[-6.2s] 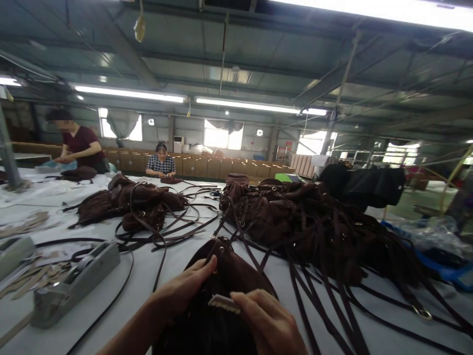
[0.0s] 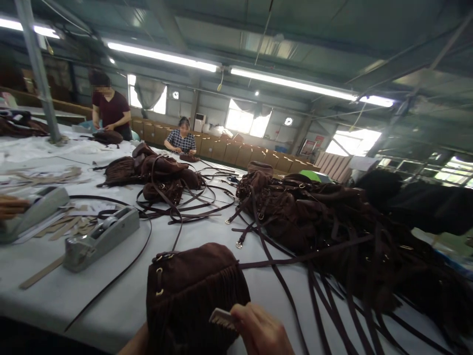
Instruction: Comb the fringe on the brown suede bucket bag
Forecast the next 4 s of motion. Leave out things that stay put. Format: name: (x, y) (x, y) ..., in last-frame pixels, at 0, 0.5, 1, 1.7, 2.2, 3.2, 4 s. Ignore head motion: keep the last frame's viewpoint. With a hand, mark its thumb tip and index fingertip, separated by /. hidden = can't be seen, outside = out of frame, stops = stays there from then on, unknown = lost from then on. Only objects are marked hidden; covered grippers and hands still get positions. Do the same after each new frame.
brown suede fringed bucket bag: hidden hidden (193, 319) (213, 305) (221, 298) (211, 280) (216, 285)
small pale comb: (223, 319) outside outside outside (210, 343) hidden (236, 261)
right hand: (242, 314)/(232, 320) outside outside outside (215, 340)/(212, 350) unknown

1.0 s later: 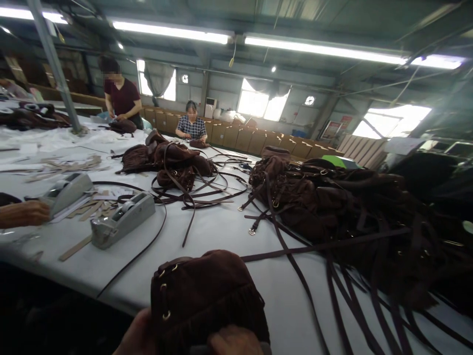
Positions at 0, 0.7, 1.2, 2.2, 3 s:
brown suede fringed bucket bag: (207, 301) (226, 288) (234, 282) (224, 265) (229, 272)
small pale comb: (201, 350) (200, 345) (223, 324) hidden (250, 250)
left hand: (171, 297)/(181, 316) (215, 256)/(216, 258) (225, 251)/(226, 258) (227, 232)/(227, 237) (231, 231)/(234, 237)
right hand: (216, 349)/(212, 344) (209, 348)/(213, 345) (229, 324)/(226, 331) unknown

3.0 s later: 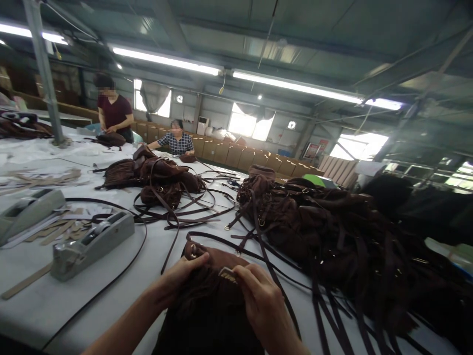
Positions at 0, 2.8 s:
brown suede fringed bucket bag: (207, 301) (205, 270)
left hand: (212, 254)/(215, 260) (200, 241)/(199, 236)

